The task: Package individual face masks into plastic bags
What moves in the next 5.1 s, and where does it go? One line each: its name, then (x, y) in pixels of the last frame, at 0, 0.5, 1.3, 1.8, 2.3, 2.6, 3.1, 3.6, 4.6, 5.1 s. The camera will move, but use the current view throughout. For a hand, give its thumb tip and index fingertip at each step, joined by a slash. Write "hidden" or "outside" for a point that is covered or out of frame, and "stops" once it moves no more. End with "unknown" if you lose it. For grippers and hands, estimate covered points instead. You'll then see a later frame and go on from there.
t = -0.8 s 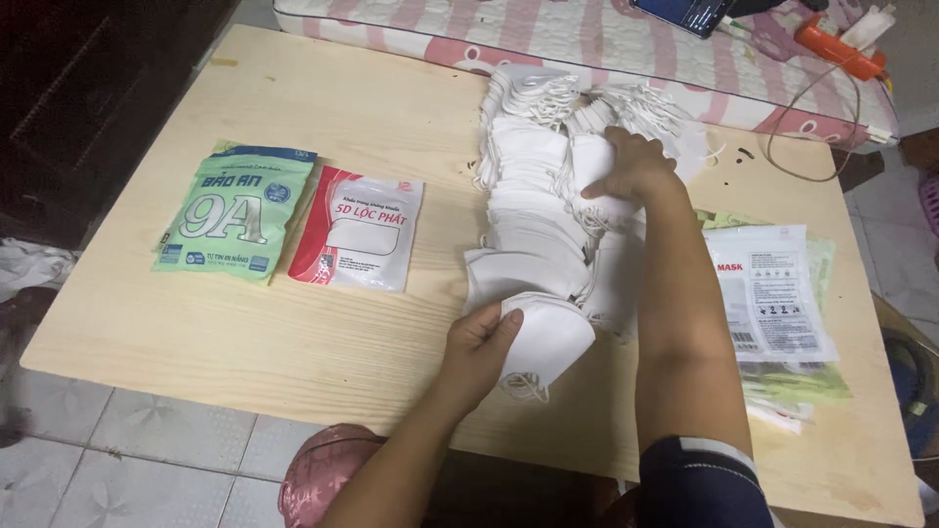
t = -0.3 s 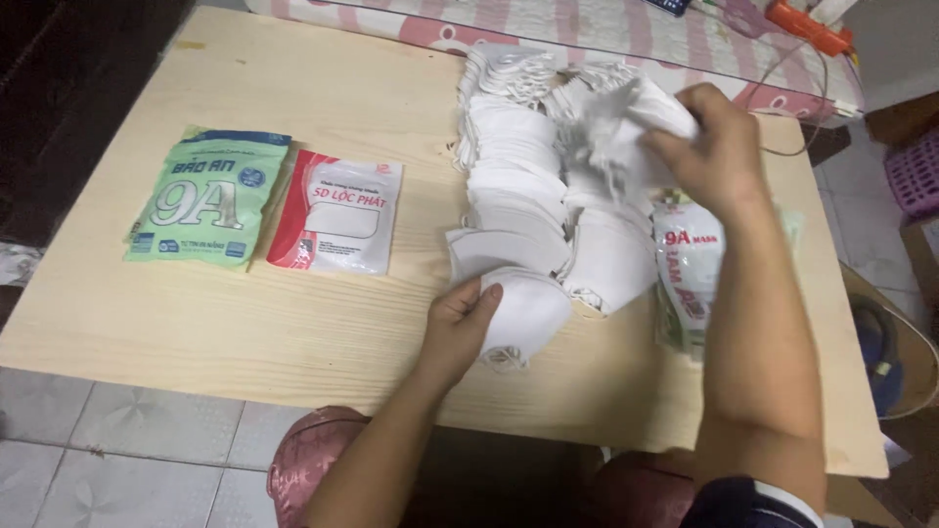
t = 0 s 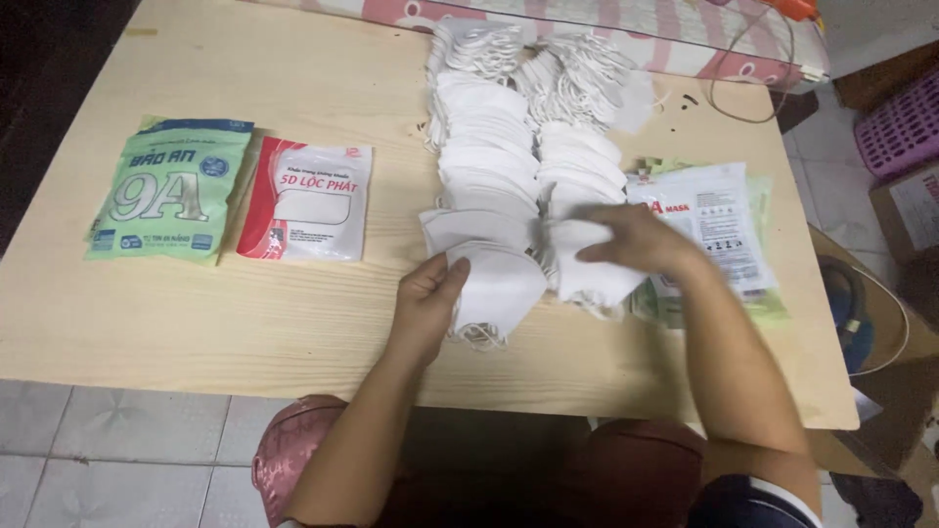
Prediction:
white folded face mask: hidden hidden (538, 318) (518, 310) (508, 292) (506, 291) (504, 290) (500, 287) hidden hidden
white folded face mask: hidden hidden hidden hidden hidden hidden (587, 245) (591, 302) (526, 300) (544, 286)
left hand: (463, 259)/(471, 246) (468, 263)/(474, 253) (475, 269)/(481, 258) (486, 275)/(494, 266) (474, 268)/(478, 254) (473, 266)/(478, 254) (473, 265)/(477, 253) (473, 266)/(477, 254) (488, 275)/(496, 265) (480, 273)/(484, 259)
right hand: (582, 255)/(572, 216) (574, 253)/(578, 225) (535, 289)/(537, 279) (514, 286)/(516, 276) (585, 251)/(590, 222) (586, 250)/(590, 224) (601, 248)/(605, 237) (614, 274)/(614, 259) (532, 273)/(533, 261) (553, 267)/(560, 266)

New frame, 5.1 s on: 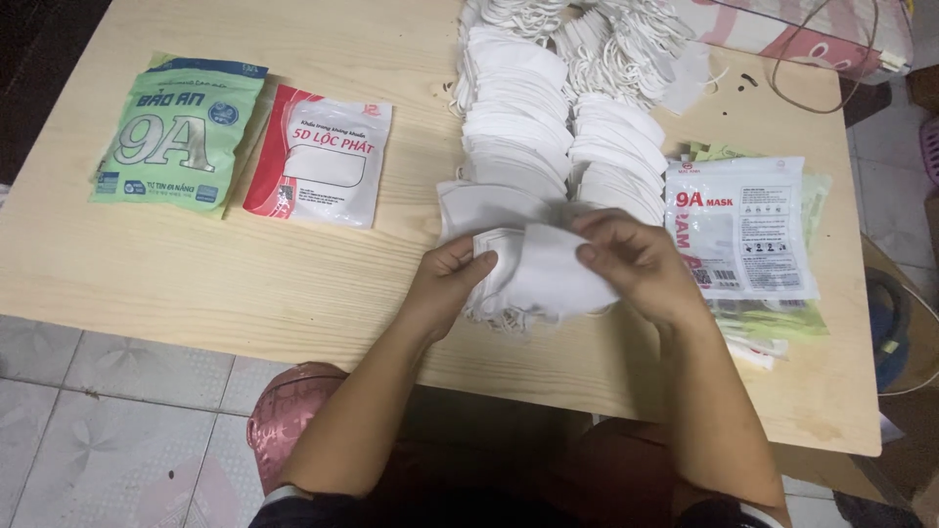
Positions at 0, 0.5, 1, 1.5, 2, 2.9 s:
small stack of white face masks: (506, 274) (519, 279) (525, 275) (520, 270) (516, 263) (496, 260)
white folded face mask: (562, 273) (535, 281) (535, 277) (526, 267) (523, 259) hidden
left hand: (495, 251)/(501, 237) (497, 254)/(504, 236) (513, 272)/(520, 235) (488, 259)/(499, 242) (489, 249)/(497, 236) (482, 240)/(491, 230)
right hand: (575, 253)/(582, 252) (549, 258)/(557, 259) (538, 251)/(547, 249) (603, 232)/(614, 205) (602, 232)/(607, 219) (552, 257)/(570, 245)

